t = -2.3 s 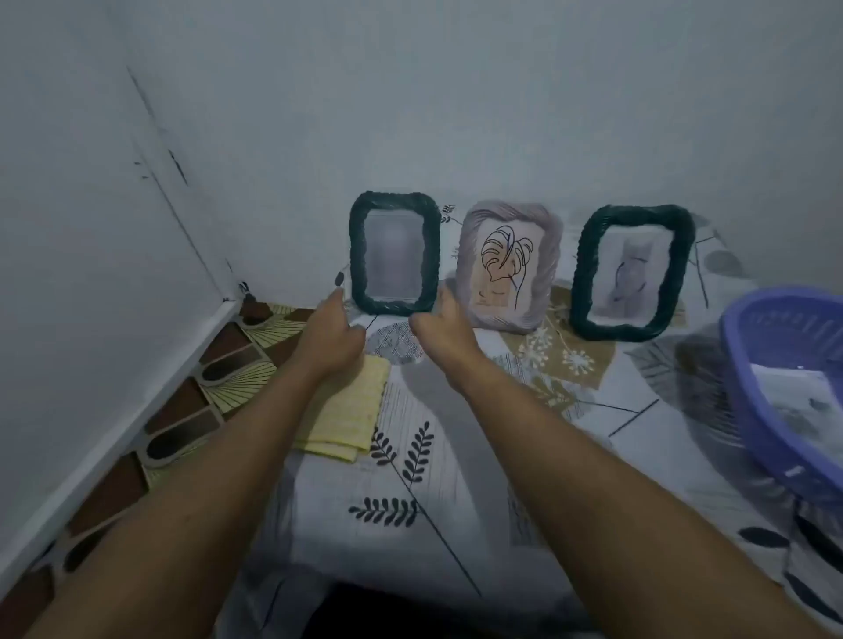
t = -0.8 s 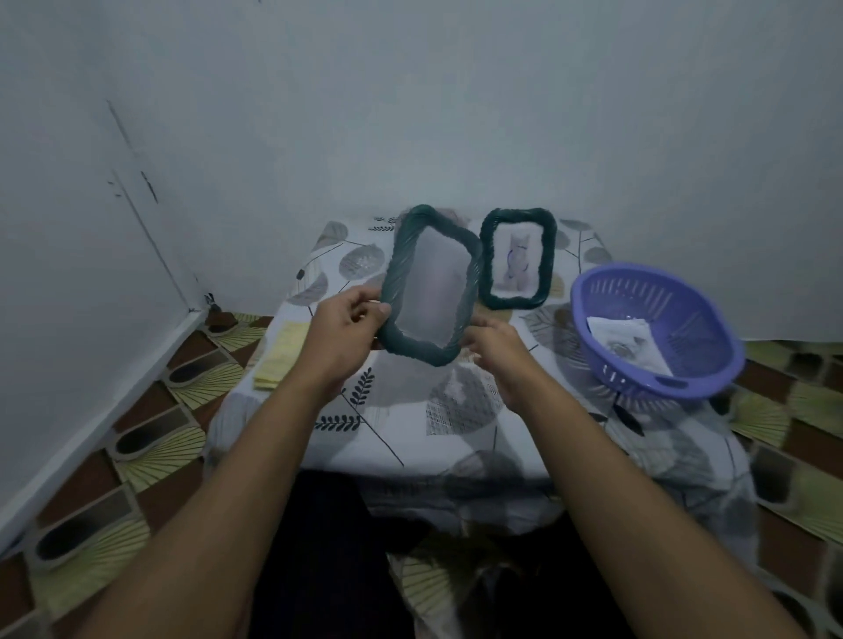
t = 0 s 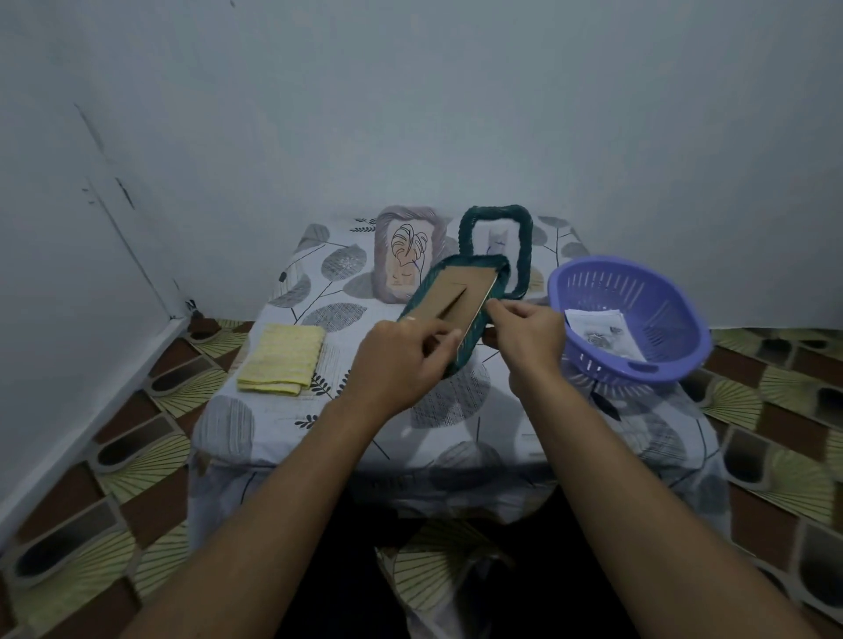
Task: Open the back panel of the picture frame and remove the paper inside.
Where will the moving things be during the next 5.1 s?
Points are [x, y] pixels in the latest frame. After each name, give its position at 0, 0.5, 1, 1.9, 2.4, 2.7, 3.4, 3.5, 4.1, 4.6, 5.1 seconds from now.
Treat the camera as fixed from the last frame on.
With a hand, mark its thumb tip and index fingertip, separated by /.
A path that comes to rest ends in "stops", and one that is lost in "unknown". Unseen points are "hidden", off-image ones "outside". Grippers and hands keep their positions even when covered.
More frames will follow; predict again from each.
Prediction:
dark green picture frame: [452, 308] [447, 332] [446, 322] [441, 376] stops
brown cardboard back panel: [452, 302] [447, 332] [446, 323] [440, 377] stops
left hand: [459, 329]/[456, 328] [393, 326]/[404, 357] [427, 329]/[412, 322] [432, 383]/[405, 382] [426, 392]/[383, 351] [424, 348]/[410, 332] [416, 340]/[414, 335] [417, 337]/[415, 335] [414, 342]/[404, 334] [437, 373]/[401, 338] [434, 373]/[402, 337]
right hand: [484, 305]/[479, 315] [494, 313]/[487, 318] [444, 337]/[494, 303] [447, 391]/[481, 363] [441, 374]/[451, 334] [441, 375]/[444, 346] [442, 375]/[445, 346] [441, 375]/[444, 346] [442, 376]/[445, 346] [441, 374]/[444, 348] [459, 334]/[466, 338]

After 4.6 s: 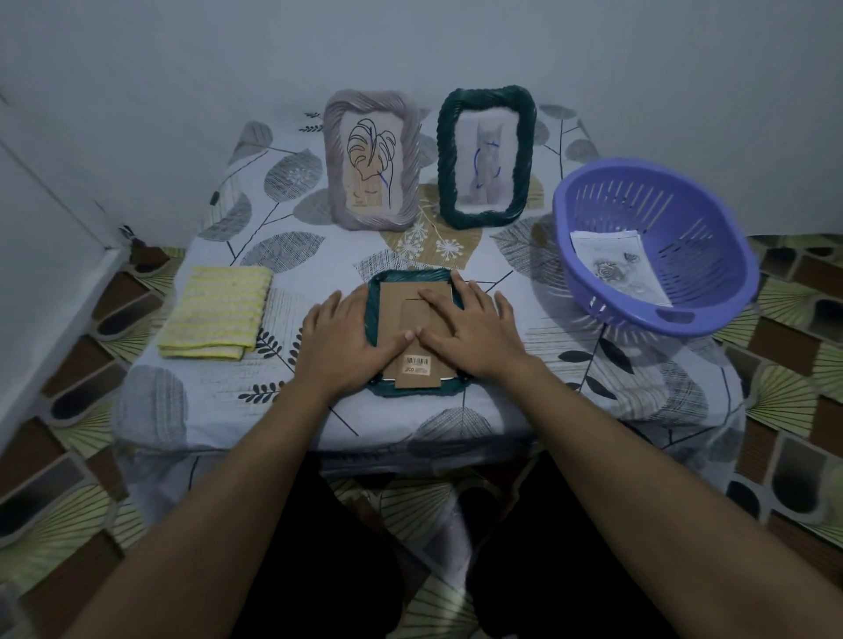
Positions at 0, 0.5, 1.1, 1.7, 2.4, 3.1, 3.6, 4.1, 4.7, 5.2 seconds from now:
left hand: [412, 327]/[367, 280] [409, 327]/[368, 279] [409, 327]/[368, 280] [408, 327]/[366, 280] [393, 381]/[387, 363] [384, 395]/[382, 375] [387, 393]/[387, 385] [402, 336]/[361, 295] stops
right hand: [419, 326]/[422, 289] [441, 271]/[449, 275] [457, 268]/[452, 264] [428, 313]/[425, 286] [425, 321]/[425, 291] [424, 321]/[423, 293] [424, 321]/[423, 292] [425, 322]/[422, 293] [465, 313]/[466, 282] [452, 369]/[475, 333]

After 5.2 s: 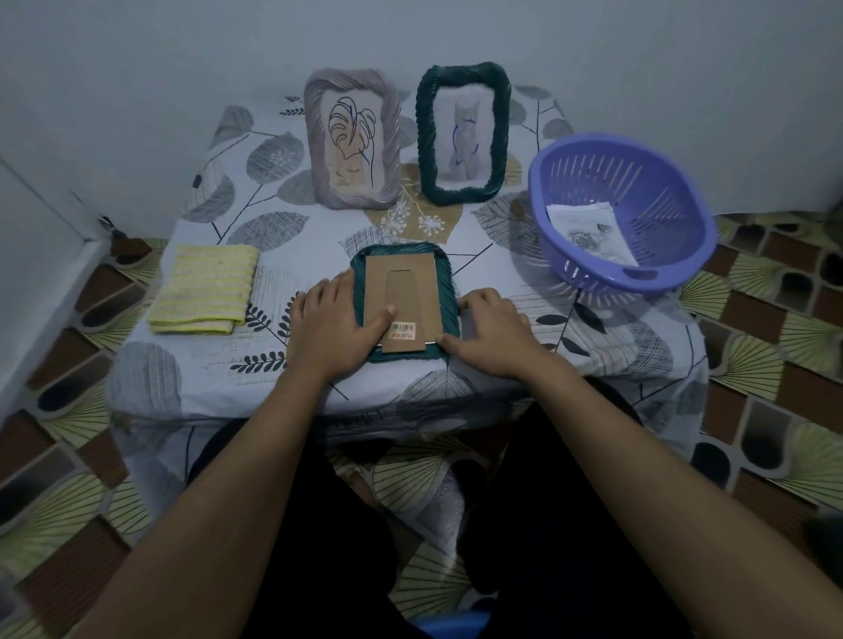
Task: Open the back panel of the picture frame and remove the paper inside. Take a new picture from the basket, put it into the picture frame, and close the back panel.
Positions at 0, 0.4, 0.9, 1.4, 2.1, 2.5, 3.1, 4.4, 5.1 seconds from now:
dark green picture frame: [403, 302] [403, 301] [403, 302] [401, 301] [424, 297] stops
brown cardboard back panel: [402, 302] [402, 301] [402, 302] [401, 301] [424, 296] [422, 286] [385, 264] [304, 314] [304, 314]
white paper insert: hidden hidden hidden hidden hidden [440, 329] [440, 329] [440, 329] [438, 289]
left hand: [390, 304]/[351, 268] [389, 303]/[351, 267] [388, 302]/[349, 268] [390, 304]/[358, 289] [413, 299]/[385, 285] [401, 292]/[389, 289] [365, 269]/[351, 266] [356, 297]/[358, 285] [421, 286]/[393, 263]
right hand: [436, 334]/[457, 302] [441, 325]/[454, 305] [454, 329]/[453, 304] [436, 316]/[437, 287] [463, 306]/[457, 285] [459, 280]/[449, 266] [420, 261]/[420, 246] [428, 287]/[406, 279] [456, 299]/[457, 272]

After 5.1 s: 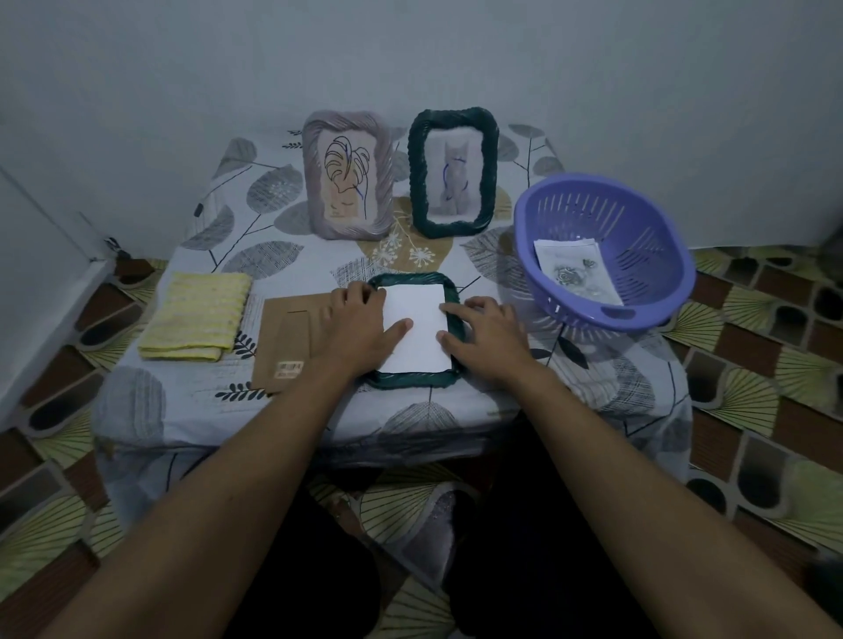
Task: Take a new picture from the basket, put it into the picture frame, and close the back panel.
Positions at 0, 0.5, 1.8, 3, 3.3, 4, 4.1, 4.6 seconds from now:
white paper insert: [414, 327] [430, 312] [568, 316] [543, 323] stops
picture with gray drawing: [576, 271] [576, 271] [576, 271] [566, 260] [563, 258] [529, 219] [510, 217] [407, 274]
left hand: [407, 317]/[382, 294] [407, 290]/[401, 250] [494, 295]/[500, 300] [526, 259]/[516, 264] [527, 261]/[517, 263] [498, 254]/[498, 262] [476, 266]/[483, 265] [385, 303]/[390, 302]
right hand: [440, 332]/[443, 304] [451, 312]/[451, 280] [548, 271]/[542, 269] [549, 293]/[563, 282] [560, 288]/[575, 287] [543, 246]/[546, 254] [513, 248]/[521, 256] [426, 273]/[446, 280]

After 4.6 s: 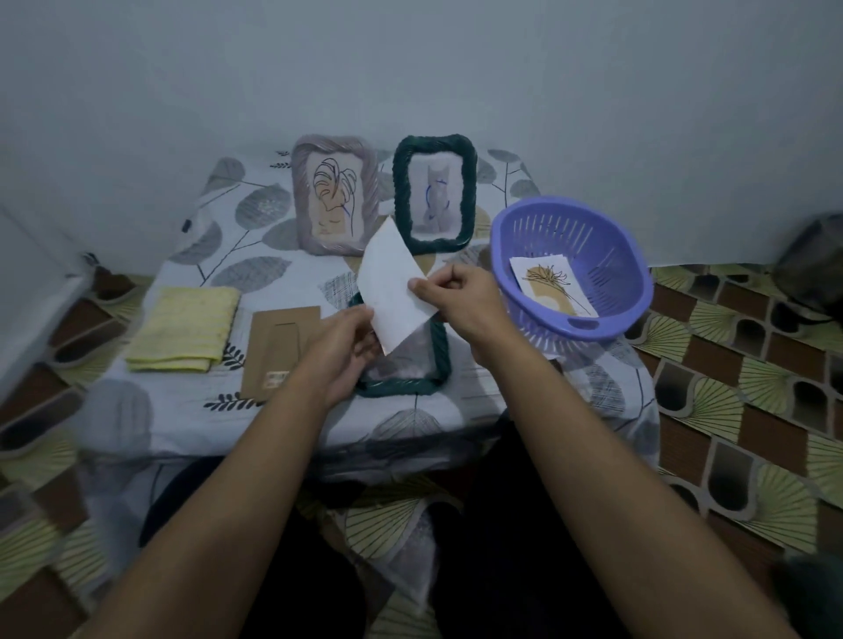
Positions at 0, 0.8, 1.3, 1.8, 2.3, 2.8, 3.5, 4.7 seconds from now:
brown cardboard back panel: [281, 352] [281, 352] [281, 352] [281, 352] [281, 352] [281, 352] [283, 352] [379, 301]
picture with gray drawing: [394, 286] [395, 331] [397, 336] [398, 336] [398, 335] [397, 334] [388, 350] [388, 350]
left hand: [372, 314]/[377, 313] [383, 333]/[370, 331] [380, 333]/[365, 324] [376, 327]/[364, 309] [376, 329]/[361, 307] [374, 319]/[358, 303] [269, 357]/[245, 377] [349, 312]/[339, 306]
right hand: [412, 285]/[430, 291] [414, 352]/[432, 331] [420, 365]/[428, 325] [419, 372]/[426, 321] [419, 370]/[424, 321] [415, 363]/[422, 315] [307, 347]/[307, 333] [413, 310]/[414, 305]

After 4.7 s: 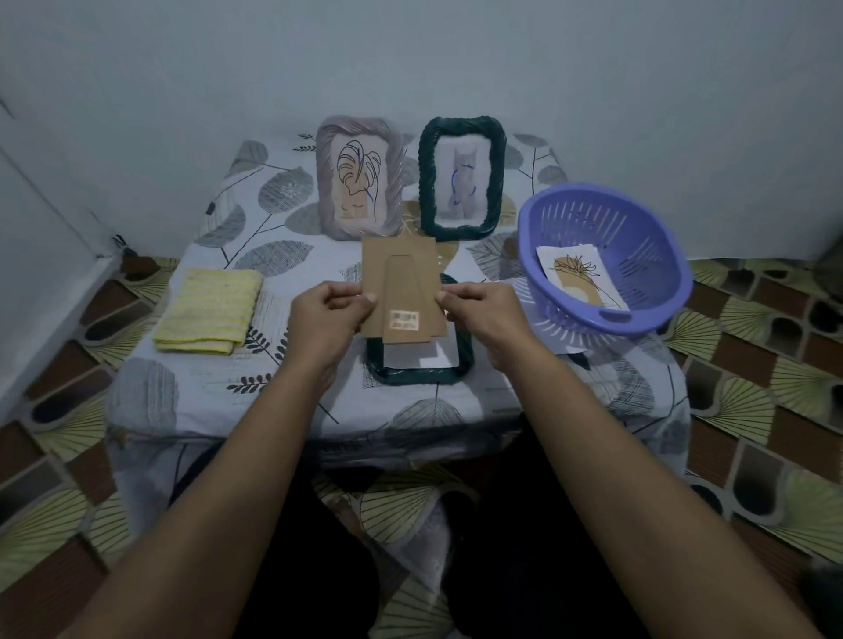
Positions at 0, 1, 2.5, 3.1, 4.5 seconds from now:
brown cardboard back panel: [402, 289] [418, 322] [417, 329] [413, 331] [411, 335]
left hand: [371, 298]/[361, 292] [398, 326]/[384, 323] [397, 330]/[381, 317] [399, 335]/[380, 321] [384, 279]/[383, 280]
right hand: [437, 298]/[437, 293] [446, 319]/[450, 319] [446, 326]/[455, 298] [407, 321]/[412, 289] [407, 322]/[411, 290]

